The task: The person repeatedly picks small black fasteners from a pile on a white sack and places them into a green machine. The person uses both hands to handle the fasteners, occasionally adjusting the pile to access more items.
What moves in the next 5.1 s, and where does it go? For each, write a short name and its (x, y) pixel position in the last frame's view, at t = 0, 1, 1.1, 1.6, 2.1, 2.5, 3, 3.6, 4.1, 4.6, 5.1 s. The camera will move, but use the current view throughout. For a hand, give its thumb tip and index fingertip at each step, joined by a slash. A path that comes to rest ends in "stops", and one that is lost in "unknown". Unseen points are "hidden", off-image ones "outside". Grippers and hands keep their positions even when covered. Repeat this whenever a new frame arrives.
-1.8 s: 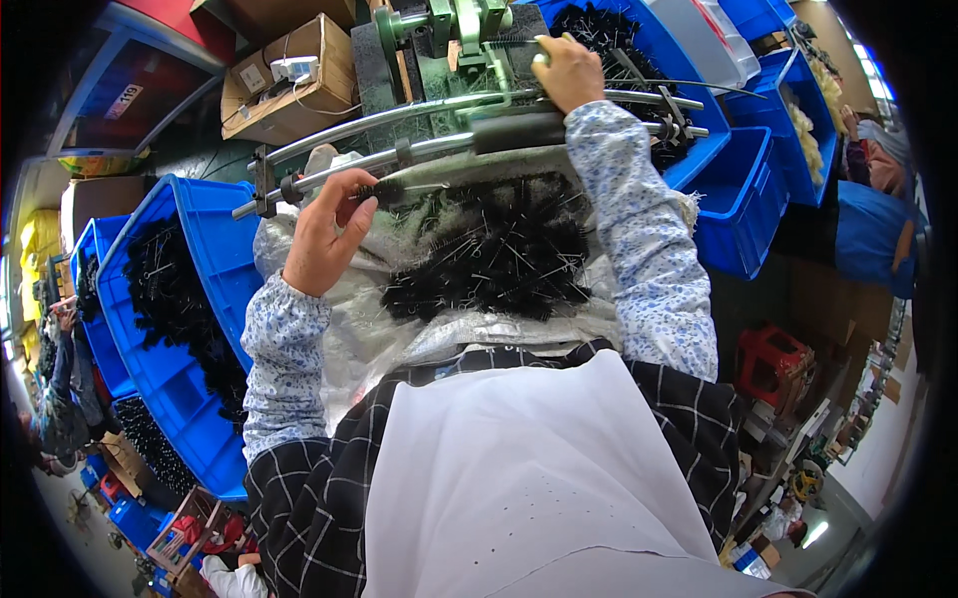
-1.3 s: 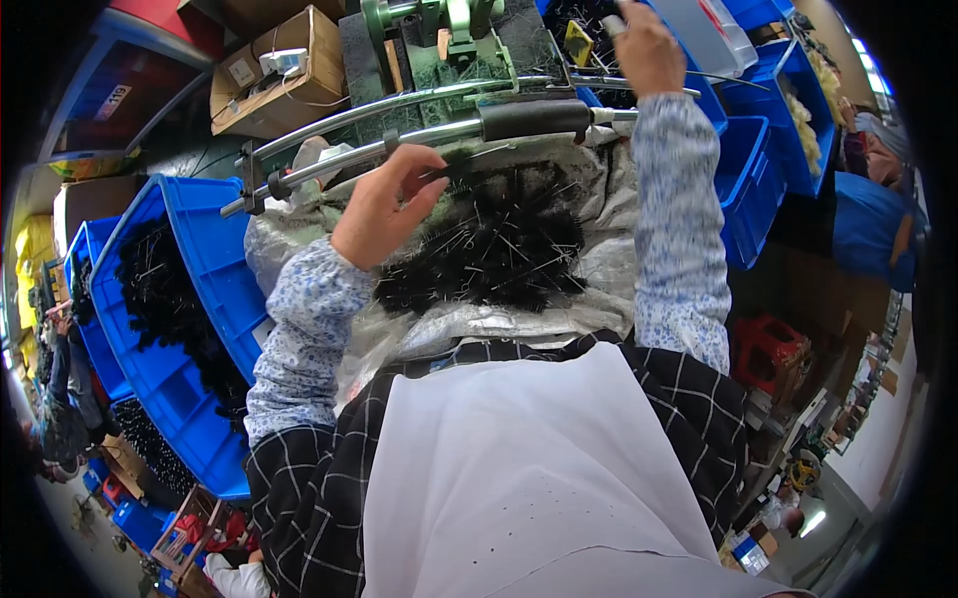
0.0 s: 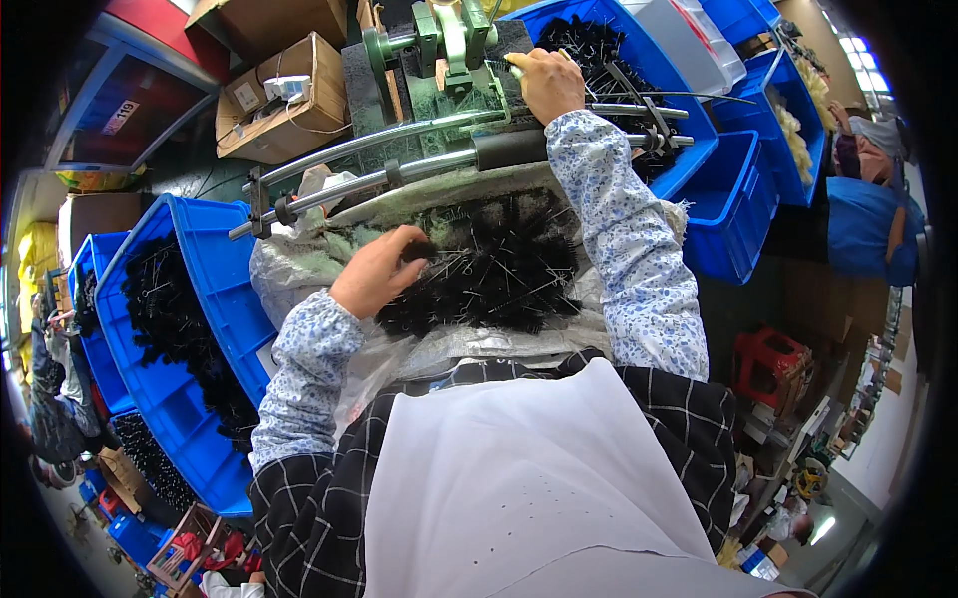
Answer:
sliding carriage with black grip: (516, 148) (516, 148) (516, 148) (516, 148) (516, 148) (516, 148) (516, 148) (516, 148) (512, 148) (440, 161) (517, 148)
black wire-stem brush: (498, 61) (514, 61) (524, 54) hidden hidden hidden hidden hidden hidden hidden hidden
black wire-stem brush: (422, 251) (410, 230) (410, 232) (496, 174) (482, 206) (466, 198) (490, 62) (485, 59) (500, 56) (451, 65) (518, 55)
black wire-stem brush: hidden hidden hidden (468, 236) (459, 255) (446, 245) (438, 233) (446, 238) (442, 237) (442, 229) (421, 217)
left hand: (423, 266)/(420, 240) (411, 249)/(410, 217) (411, 247)/(409, 222) (456, 198)/(458, 210) (455, 212)/(453, 221) (450, 221)/(442, 207) (430, 250)/(428, 223) (442, 254)/(441, 226) (437, 253)/(435, 225) (438, 245)/(441, 217) (410, 233)/(408, 209)
right hand: (524, 69)/(508, 56) (542, 60)/(545, 58) (554, 53)/(557, 52) (559, 171)/(551, 159) (535, 213)/(526, 191) (495, 186)/(475, 177) (513, 64)/(502, 58) (499, 65)/(489, 54) (526, 80)/(535, 56) (471, 80)/(474, 61) (542, 53)/(543, 55)

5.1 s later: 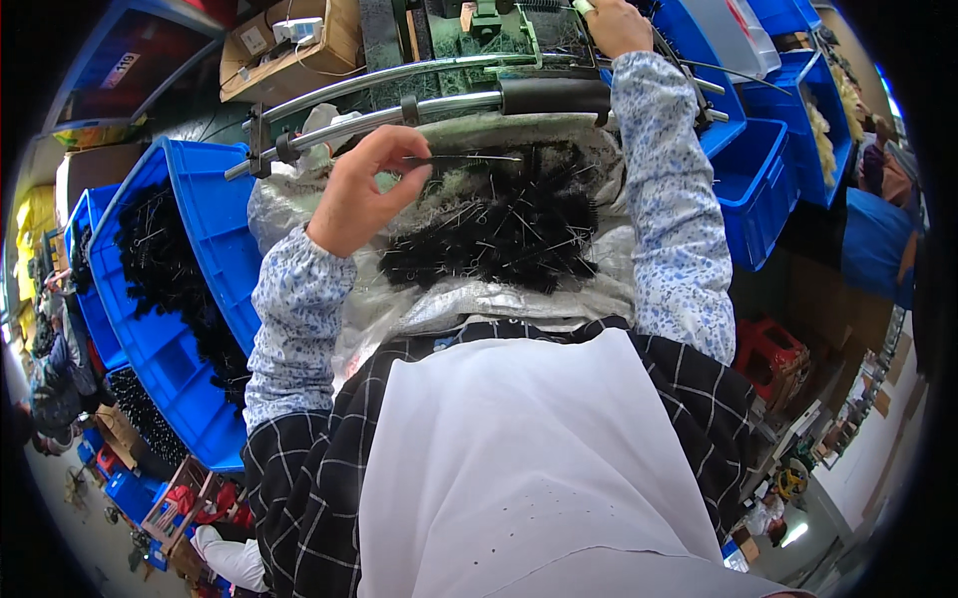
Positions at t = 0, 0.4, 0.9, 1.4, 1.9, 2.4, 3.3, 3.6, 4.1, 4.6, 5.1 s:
sliding carriage with black grip: (555, 97) (555, 97) (555, 97) (555, 97) (555, 97) (492, 100) (552, 98) stops
black wire-stem brush: (439, 158) (489, 135) (532, 7) (528, 6) (522, 5) (495, 10) hidden hidden hidden hidden hidden
black wire-stem brush: hidden hidden hidden (429, 228) (418, 186) (398, 164) (432, 147) (508, 121) (537, 10) (529, 10) (526, 2)
left hand: (425, 174)/(425, 148) (467, 153)/(466, 126) (433, 260)/(422, 228) (420, 244)/(423, 215) (407, 203)/(407, 174) (397, 178)/(390, 149) (417, 159)/(416, 141) (494, 141)/(492, 121) (435, 273)/(438, 230) (403, 271)/(408, 240) (383, 232)/(393, 209)
right hand: (580, 7)/(581, 9) (589, 48)/(589, 36) (558, 18)/(549, 6) (546, 15)/(541, 3) (543, 15)/outside (519, 25)/(523, 6) (657, 9)/outside (538, 116)/(518, 99) (574, 23)/(562, 9) (555, 17)/(540, 8) (549, 14)/outside

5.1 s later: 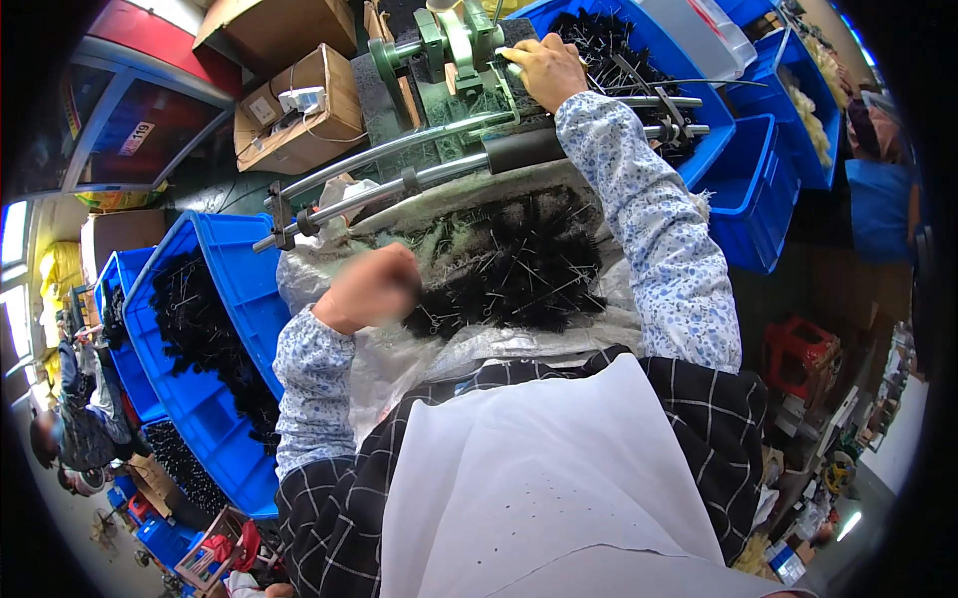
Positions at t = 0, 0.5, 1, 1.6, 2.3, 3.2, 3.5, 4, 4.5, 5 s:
sliding carriage with black grip: (528, 149) (491, 159) (525, 148) (527, 148) (527, 148) (467, 165) (499, 154) (526, 150) stops
black wire-stem brush: (498, 57) (481, 66) (510, 60) hidden hidden hidden hidden hidden hidden hidden
black wire-stem brush: (418, 284) (378, 253) (382, 233) (485, 183) (500, 62) (463, 69) (487, 65) hidden hidden hidden
black wire-stem brush: hidden hidden hidden hidden (458, 282) (430, 240) (422, 230) (470, 215) (503, 66) (498, 61)
left hand: (400, 293)/(406, 272) (369, 268)/(362, 232) (366, 250)/(360, 224) (465, 205)/(457, 186) (450, 294)/(458, 270) (419, 259)/(417, 228) (407, 247)/(408, 221) (455, 229)/(455, 204) (475, 323)/(477, 288) (460, 323)/(463, 301)
right hand: (521, 65)/(505, 49) (505, 79)/(505, 61) (528, 71)/(529, 54) (536, 134)/(524, 116) (524, 67)/(512, 57) (485, 83)/(486, 66) (513, 76)/(514, 58) (594, 35)/(596, 31) (527, 76)/(516, 64) (521, 65)/(508, 56)

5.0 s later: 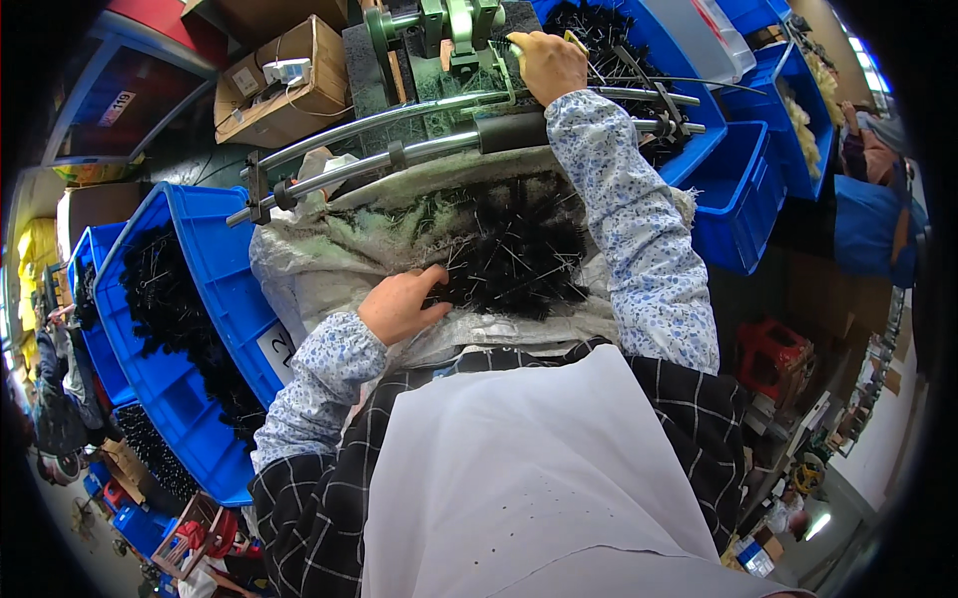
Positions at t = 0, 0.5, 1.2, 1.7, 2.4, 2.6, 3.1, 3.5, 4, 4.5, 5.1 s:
sliding carriage with black grip: (521, 132) (521, 132) (480, 135) (531, 130) (531, 130) (531, 130) (531, 130) (447, 144) (524, 130) stops
black wire-stem brush: (498, 40) (513, 39) (476, 43) hidden hidden hidden hidden hidden hidden hidden hidden
black wire-stem brush: (446, 287) (448, 267) (440, 242) (458, 208) (508, 40) (503, 41) (518, 41) (457, 45) hidden hidden hidden
black wire-stem brush: hidden hidden hidden hidden hidden (415, 292) (409, 298) (401, 271) (409, 218) (484, 179) (501, 41)
left hand: (439, 307)/(443, 284) (439, 285)/(445, 253) (434, 259)/(438, 226) (438, 225)/(441, 197) (413, 305)/(411, 276) (412, 303)/(411, 276) (396, 316)/(401, 285) (382, 281)/(389, 254) (385, 233)/(385, 203) (459, 198)/(454, 174) (465, 282)/(478, 262)
right hand: (522, 47)/(510, 36) (533, 52)/(540, 30) (502, 56)/(508, 45) (582, 27)/(585, 28) (532, 47)/(523, 35) (527, 48)/(519, 36) (542, 57)/(548, 36) (479, 62)/(483, 42) (551, 32)/(556, 33) (492, 181)/(483, 155) (522, 49)/(514, 36)

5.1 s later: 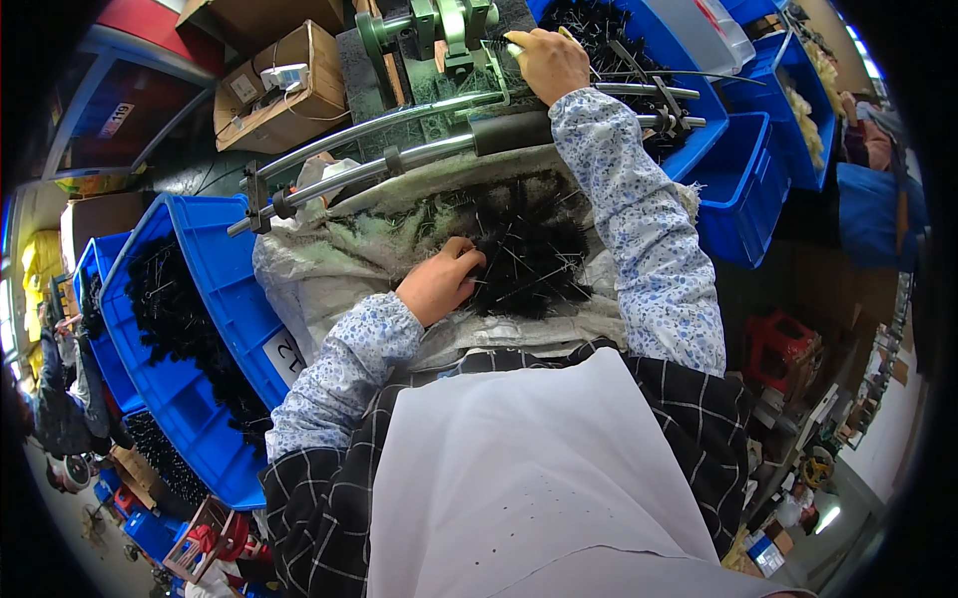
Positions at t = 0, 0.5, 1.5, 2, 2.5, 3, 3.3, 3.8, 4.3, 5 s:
sliding carriage with black grip: (518, 132) (518, 132) (518, 132) (518, 132) (518, 132) (518, 132) (501, 134) (496, 135) (521, 131) (521, 131)
black wire-stem brush: (481, 263) (433, 265) (414, 216) (475, 168) (498, 39) (498, 40) (491, 41) (484, 41) hidden hidden
black wire-stem brush: hidden hidden hidden hidden (483, 238) (451, 215) (431, 245) (430, 214) (457, 195) (497, 42)
left hand: (468, 284)/(480, 264) (430, 273)/(439, 254) (389, 236)/(389, 211) (457, 188)/(454, 166) (488, 241)/(484, 223) (449, 226)/(448, 216) (424, 260)/(426, 237) (419, 233)/(432, 203) (447, 206)/(444, 178) (460, 253)/(462, 221)
right hand: (517, 48)/(508, 34) (506, 45)/(498, 30) (527, 42)/(535, 37) (548, 86)/(549, 74) (525, 47)/(513, 36) (518, 50)/(522, 22) (515, 56)/(518, 38) (513, 54)/(517, 44) (601, 25)/(599, 11) (516, 47)/(514, 36)

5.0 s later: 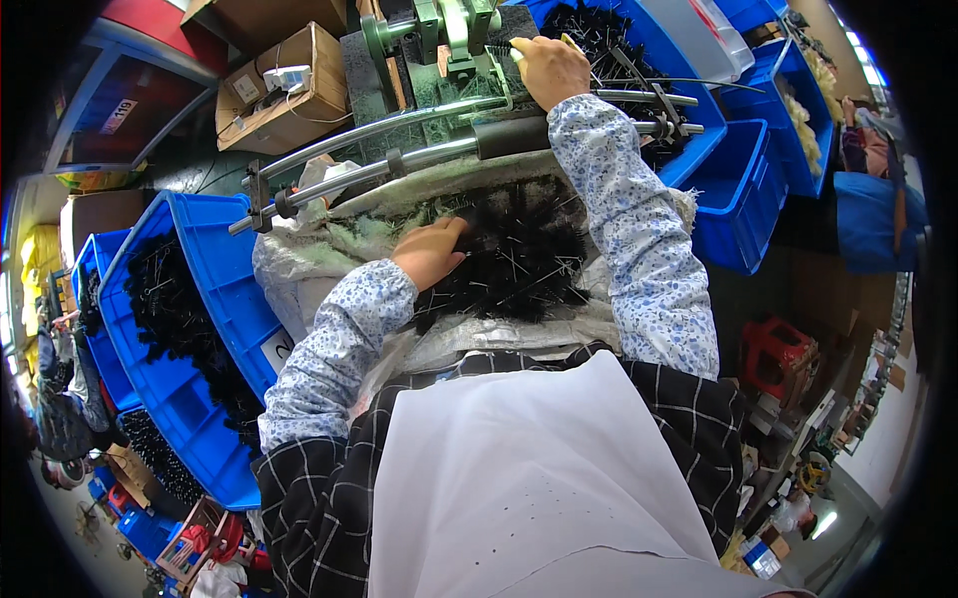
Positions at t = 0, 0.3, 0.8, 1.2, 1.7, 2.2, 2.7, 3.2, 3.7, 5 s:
sliding carriage with black grip: (518, 136) (518, 136) (490, 141) (482, 143) (527, 136) (527, 136) (527, 136) (527, 136) (462, 146) (521, 136)
black wire-stem brush: (498, 48) (491, 44) (483, 50) (475, 47) hidden hidden hidden hidden hidden hidden
black wire-stem brush: hidden hidden (414, 229) (414, 216) (448, 199) (501, 71) (500, 46) (510, 42) (460, 50) hidden
black wire-stem brush: hidden hidden hidden hidden hidden hidden hidden (463, 244) (456, 232) (502, 45)
left hand: (459, 257)/(462, 225) (461, 267)/(471, 231) (416, 247)/(417, 216) (409, 232)/(412, 201) (435, 216)/(439, 191) (460, 226)/(452, 196) (474, 282)/(475, 253) (454, 264)/(464, 225) (447, 245)/(460, 214) (459, 239)/(483, 215)
right hand: (517, 53)/(515, 43) (512, 48)/(507, 38) (508, 63)/(510, 45) (504, 63)/(505, 45) (594, 31)/(595, 29) (524, 83)/(518, 69) (527, 52)/(514, 41) (534, 60)/(538, 39) (487, 64)/(489, 46) (525, 54)/(520, 42)

